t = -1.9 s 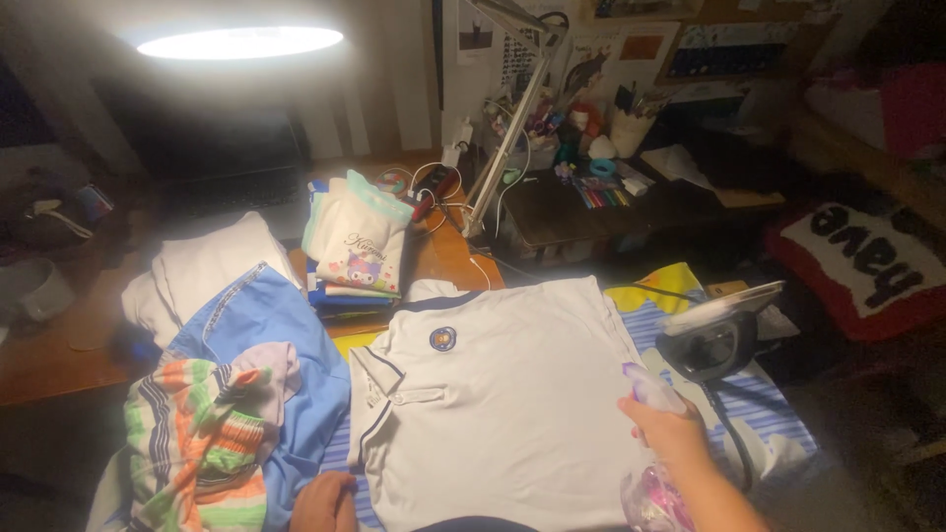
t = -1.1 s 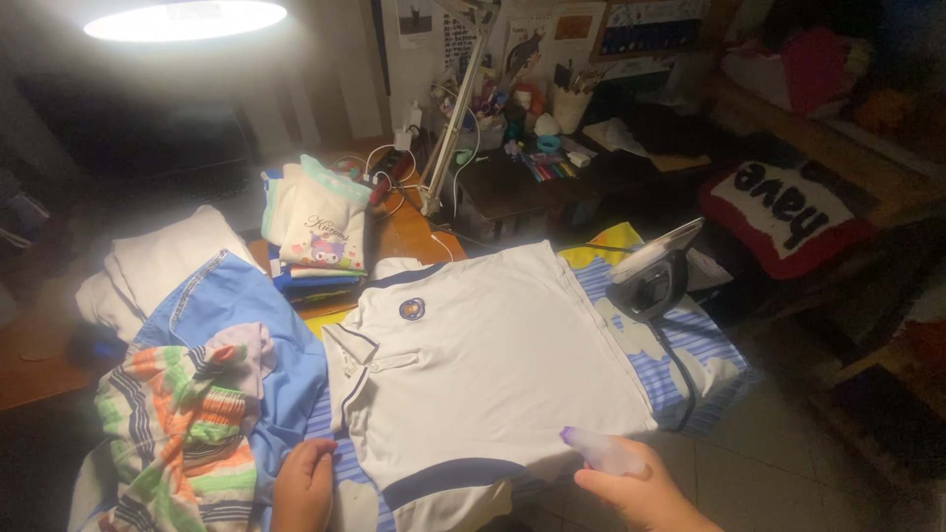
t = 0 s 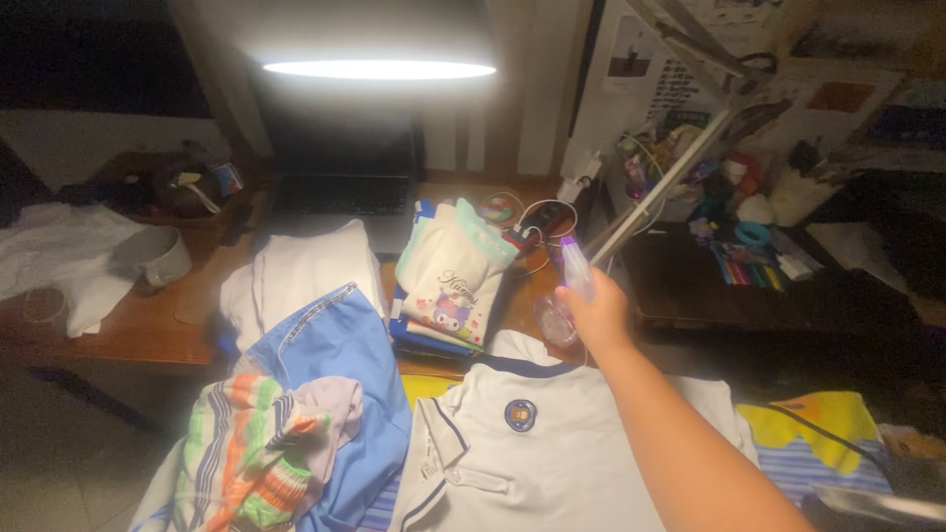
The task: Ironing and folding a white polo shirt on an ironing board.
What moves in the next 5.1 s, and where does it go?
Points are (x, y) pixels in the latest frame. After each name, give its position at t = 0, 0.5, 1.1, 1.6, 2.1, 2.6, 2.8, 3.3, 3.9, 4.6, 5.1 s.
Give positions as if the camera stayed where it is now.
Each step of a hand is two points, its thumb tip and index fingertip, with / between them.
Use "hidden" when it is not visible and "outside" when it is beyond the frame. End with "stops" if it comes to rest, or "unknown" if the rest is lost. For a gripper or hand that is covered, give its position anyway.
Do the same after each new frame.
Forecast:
black and silver clothes iron: (879, 514) (879, 514) (879, 514) (879, 514) (879, 514) (879, 514) (879, 514) outside outside outside outside
right hand: (559, 292)/(572, 279) (548, 274)/(565, 269) (499, 364)/(518, 362) (517, 358)/(531, 341) (647, 503)/(682, 469) outside outside outside outside outside outside

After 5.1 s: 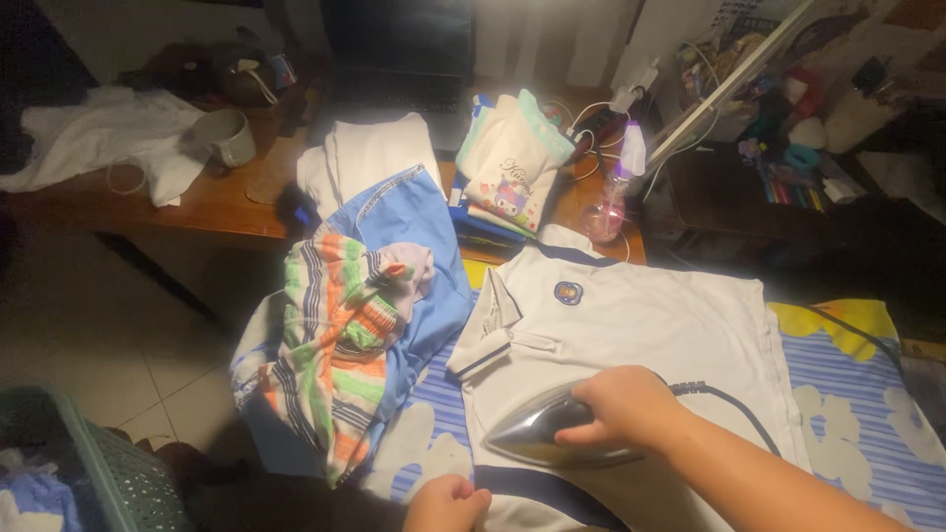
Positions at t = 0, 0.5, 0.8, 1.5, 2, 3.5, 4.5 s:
black and silver clothes iron: (569, 426) (563, 418) (588, 402) (570, 406) (587, 407) (769, 491) (784, 440)
left hand: (486, 497)/(471, 507) (477, 504)/(464, 517) (470, 482)/(458, 490) (462, 377)/(456, 386) (472, 436)/(464, 446) (601, 460)/(601, 404) (566, 373)/(562, 317)
right hand: (560, 436)/(595, 411) (553, 423)/(587, 397) (575, 406)/(610, 386) (554, 415)/(592, 393) (575, 415)/(606, 393) (781, 473)/(771, 444) (802, 408)/(817, 395)

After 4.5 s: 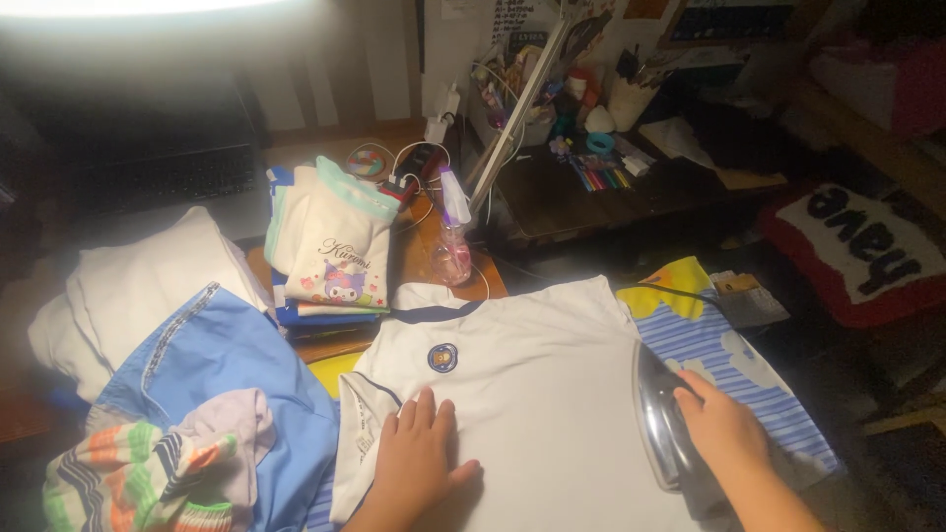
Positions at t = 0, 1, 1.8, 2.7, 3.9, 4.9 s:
black and silver clothes iron: (676, 426) (505, 389) (486, 367) (444, 375) (576, 420) (580, 519)
left hand: (468, 462)/(445, 399) (358, 378)/(339, 385) (342, 360)/(341, 363) (346, 373)/(330, 377) (478, 525)/(478, 495) outside
right hand: (678, 393)/(684, 372) (492, 392)/(527, 370) (465, 355)/(499, 342) (422, 369)/(457, 352) (569, 408)/(608, 407) outside/(626, 510)

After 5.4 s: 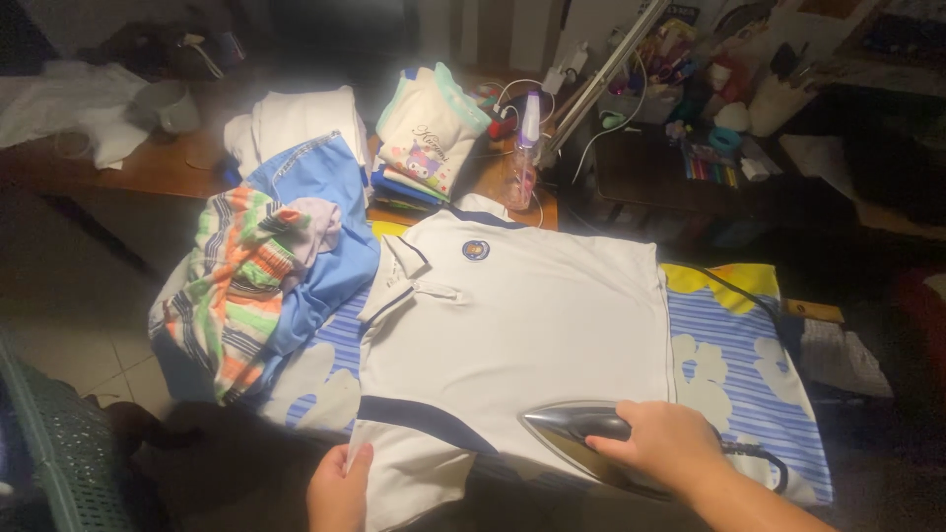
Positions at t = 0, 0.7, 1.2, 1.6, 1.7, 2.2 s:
black and silver clothes iron: (603, 443) (665, 446) (567, 361) (737, 381) (734, 380) (747, 387)
right hand: (588, 441)/(628, 434) (664, 422)/(684, 406) (571, 341)/(562, 326) (746, 352)/(749, 334) (731, 352)/(748, 323) (652, 479)/(631, 446)

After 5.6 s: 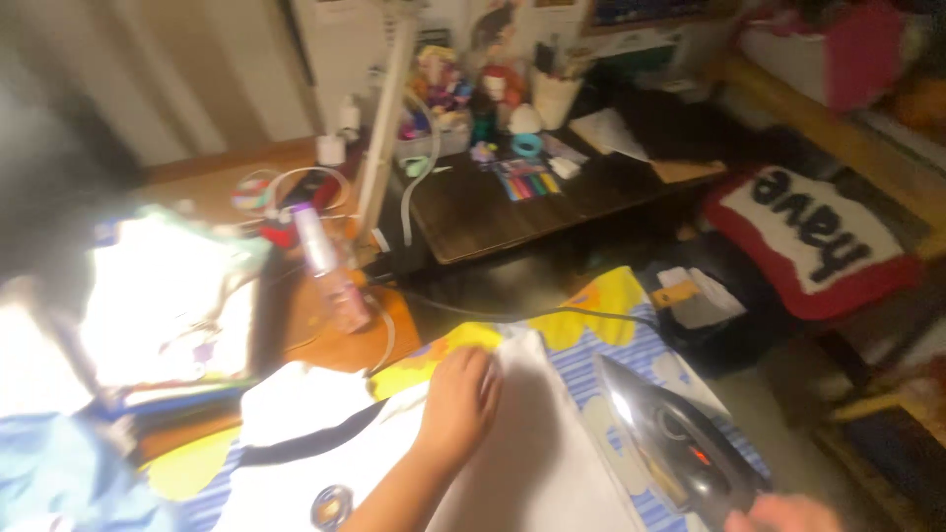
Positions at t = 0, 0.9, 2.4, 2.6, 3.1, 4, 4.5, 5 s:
white polo shirt with navy trim: (458, 488) (463, 509) stops
black and silver clothes iron: (680, 451) (465, 517) (483, 393) (506, 391) (453, 473) outside outside outside
left hand: (490, 384)/(483, 361) (347, 415)/(365, 394) (354, 396)/(349, 388) (352, 399)/(349, 390) (265, 441)/(244, 448) outside outside outside
right hand: (740, 488)/(773, 474) (474, 530)/(501, 476) (496, 399)/(530, 372) (513, 385)/(553, 364) (480, 457)/(510, 414) outside/(366, 497) outside/(333, 494) outside/(318, 516)

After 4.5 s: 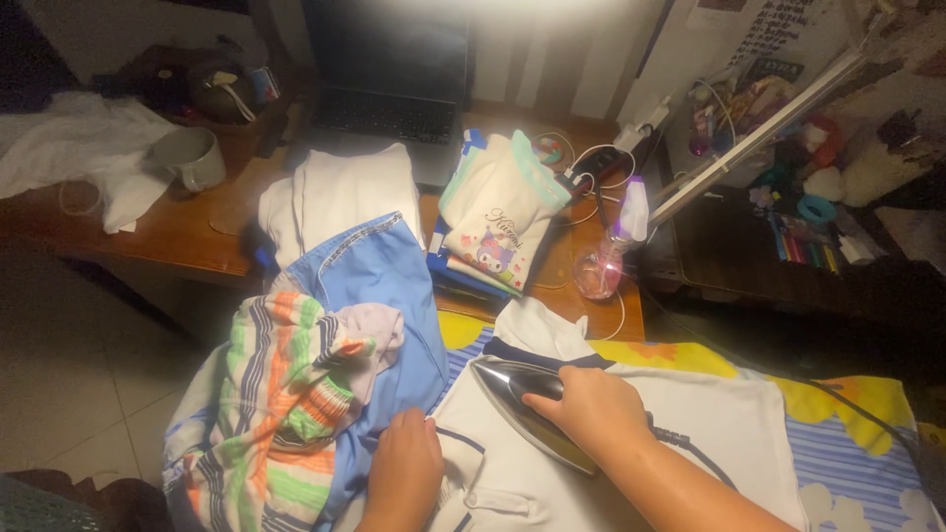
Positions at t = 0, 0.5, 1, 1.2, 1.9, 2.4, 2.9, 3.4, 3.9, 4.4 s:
white polo shirt with navy trim: (591, 488) (591, 488) (591, 488) (591, 488) (591, 488) (591, 488) (591, 488) (593, 497) (679, 492) (765, 260)
black and silver clothes iron: (540, 411) (530, 421) (573, 435) (672, 485) (829, 454) (883, 473) outside outside stops
left hand: (432, 423)/(422, 428) (431, 425)/(422, 430) (431, 419)/(422, 426) (461, 418)/(447, 405) (618, 418)/(616, 369) (618, 419)/(615, 369) (480, 336)/(467, 325) (516, 349)/(506, 345) (570, 291)/(570, 283) (585, 151)/(558, 100)
right hand: (528, 404)/(571, 401) (519, 430)/(558, 409) (521, 423)/(561, 410) (589, 444)/(629, 444) (724, 442)/(763, 462) (788, 449)/(827, 473) (874, 485)/(931, 501) (759, 418)/(751, 402) outside unknown

